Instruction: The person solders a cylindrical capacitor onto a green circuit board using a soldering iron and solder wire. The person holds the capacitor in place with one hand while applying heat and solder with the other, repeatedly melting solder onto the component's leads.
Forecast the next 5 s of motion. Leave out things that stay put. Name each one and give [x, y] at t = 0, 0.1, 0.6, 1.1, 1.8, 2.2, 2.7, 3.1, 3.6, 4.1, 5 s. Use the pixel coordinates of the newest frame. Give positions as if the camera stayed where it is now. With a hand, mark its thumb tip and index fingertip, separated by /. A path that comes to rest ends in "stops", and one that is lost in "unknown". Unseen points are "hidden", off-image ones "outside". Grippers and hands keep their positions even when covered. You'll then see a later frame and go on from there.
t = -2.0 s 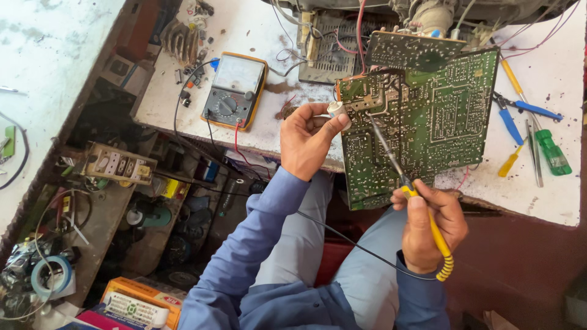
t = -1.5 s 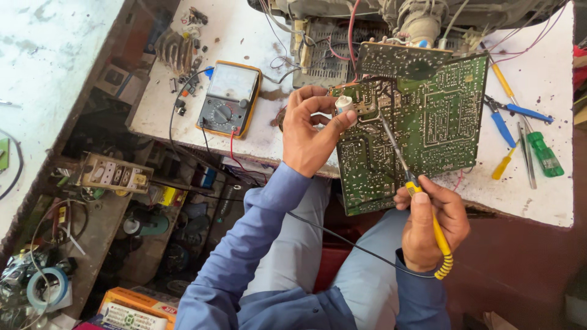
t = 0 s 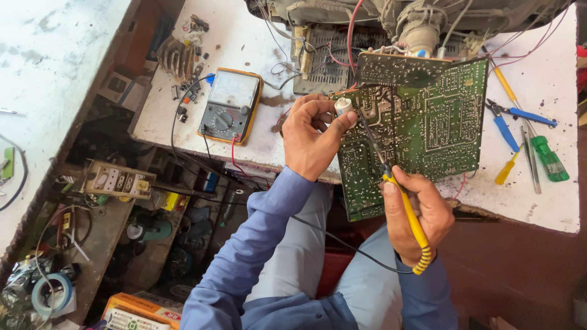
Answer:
yellow-handled soldering iron: [391, 182] [391, 180] [398, 180] [397, 177] [394, 176] [393, 175] [393, 174] [392, 174] [393, 173] [396, 175] [458, 222]
small white cylindrical solder spool: [344, 107] [344, 107] [350, 108] [349, 107] [348, 107] [348, 106] [349, 106] [348, 105] [348, 104] [350, 103] [297, 160]
left hand: [351, 115]/[335, 108] [352, 115]/[336, 108] [356, 117]/[342, 110] [356, 116]/[339, 114] [355, 116]/[338, 114] [355, 116]/[338, 114] [355, 115]/[339, 113] [355, 115]/[339, 112] [354, 115]/[338, 113] [359, 112]/[343, 109] [298, 169]/[293, 155]
right hand: [392, 182]/[398, 169] [392, 182]/[398, 169] [396, 183]/[406, 170] [397, 182]/[404, 169] [394, 180]/[400, 167] [394, 178]/[399, 166] [393, 178]/[400, 167] [393, 178]/[398, 167] [393, 178]/[400, 166] [398, 183]/[404, 170] [467, 233]/[469, 222]

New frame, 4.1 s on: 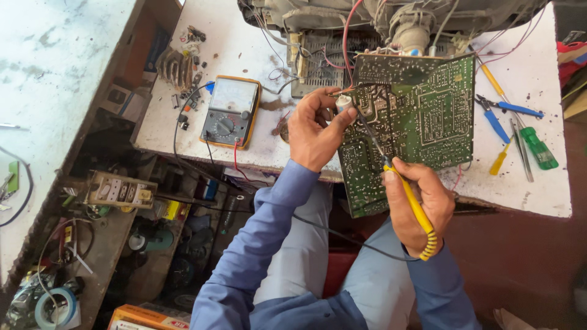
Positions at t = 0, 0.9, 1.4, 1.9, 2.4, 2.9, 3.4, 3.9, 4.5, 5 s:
yellow-handled soldering iron: [391, 171] [452, 213] [421, 206] [394, 196] [391, 188] [385, 186] [383, 179] [395, 172] stops
small white cylindrical solder spool: [344, 104] [295, 162] [331, 139] [303, 146] [323, 132] [322, 126] [318, 127] [313, 131] stops
left hand: [352, 112]/[337, 110] [296, 170]/[291, 157] [333, 146]/[327, 135] [304, 150]/[301, 140] [325, 140]/[319, 128] [328, 133]/[322, 125] [324, 135]/[317, 126] [314, 136]/[310, 126] stops
right hand: [392, 178]/[398, 165] [460, 222]/[462, 212] [426, 212]/[429, 202] [399, 199]/[403, 184] [396, 190]/[399, 180] [392, 189]/[394, 179] [394, 180]/[391, 172] [409, 171]/[401, 171] [406, 176]/[398, 170] [409, 173]/[400, 174]

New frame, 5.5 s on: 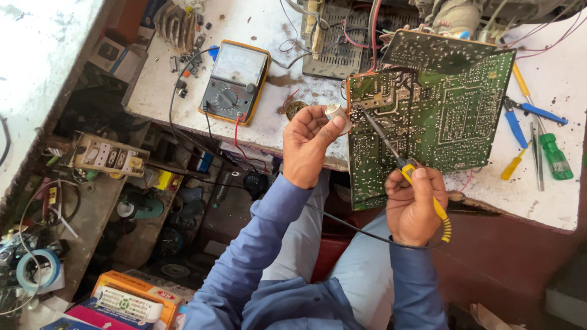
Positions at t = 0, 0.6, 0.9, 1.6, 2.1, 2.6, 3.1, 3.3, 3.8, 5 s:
yellow-handled soldering iron: [408, 171] [406, 172] [405, 174] [410, 175] [420, 184] [517, 244] [523, 237] [441, 202] [405, 184] [398, 185]
right hand: [423, 172]/[417, 172] [418, 174]/[414, 170] [419, 178]/[413, 170] [425, 176]/[418, 173] [439, 190]/[436, 184] [539, 255]/[525, 247] [542, 248]/[526, 227] [452, 206]/[451, 192] [406, 186]/[412, 174] [399, 186]/[406, 173]

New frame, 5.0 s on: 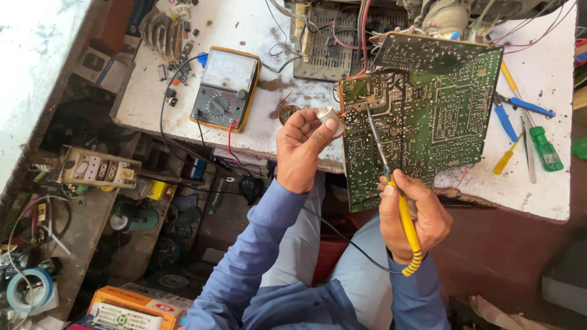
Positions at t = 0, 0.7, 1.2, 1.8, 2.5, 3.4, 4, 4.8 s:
yellow-handled soldering iron: [393, 185] [386, 185] [397, 186] [364, 182] [326, 177] [311, 157] [309, 156] [443, 205]
small white cylindrical solder spool: [330, 118] [330, 118] [329, 118] [334, 116] [260, 129] [284, 111] [285, 110] [336, 120]
left hand: [331, 124]/[328, 112] [331, 124]/[328, 112] [330, 124]/[327, 112] [333, 124]/[331, 109] [258, 134]/[255, 119] [290, 112]/[281, 104] [290, 112]/[281, 104] [337, 128]/[330, 116]
right hand: [394, 186]/[400, 172] [386, 186]/[392, 172] [400, 185]/[404, 174] [478, 267]/[472, 253] [333, 175]/[334, 167] [313, 155]/[314, 151] [310, 155]/[311, 148] [459, 210]/[448, 198]

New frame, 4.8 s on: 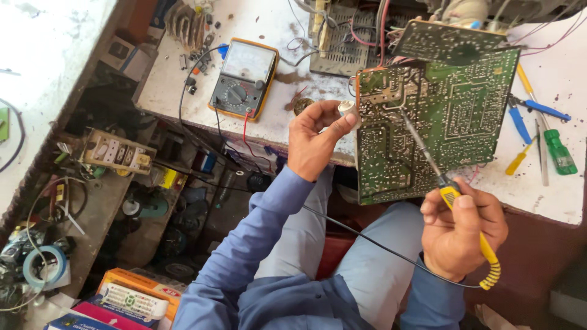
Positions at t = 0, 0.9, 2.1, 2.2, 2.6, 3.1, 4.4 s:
yellow-handled soldering iron: [450, 195] [416, 171] [403, 171] [403, 171] [398, 170] stops
small white cylindrical solder spool: [349, 111] [350, 102] stops
left hand: [349, 118]/[343, 107] [353, 108]/[349, 98] stops
right hand: [467, 199]/[456, 189] [426, 172]/[422, 161] [410, 171]/[408, 160] [409, 172]/[407, 161] [403, 174]/[405, 161] [397, 173]/[400, 160] [398, 171]/[402, 157]

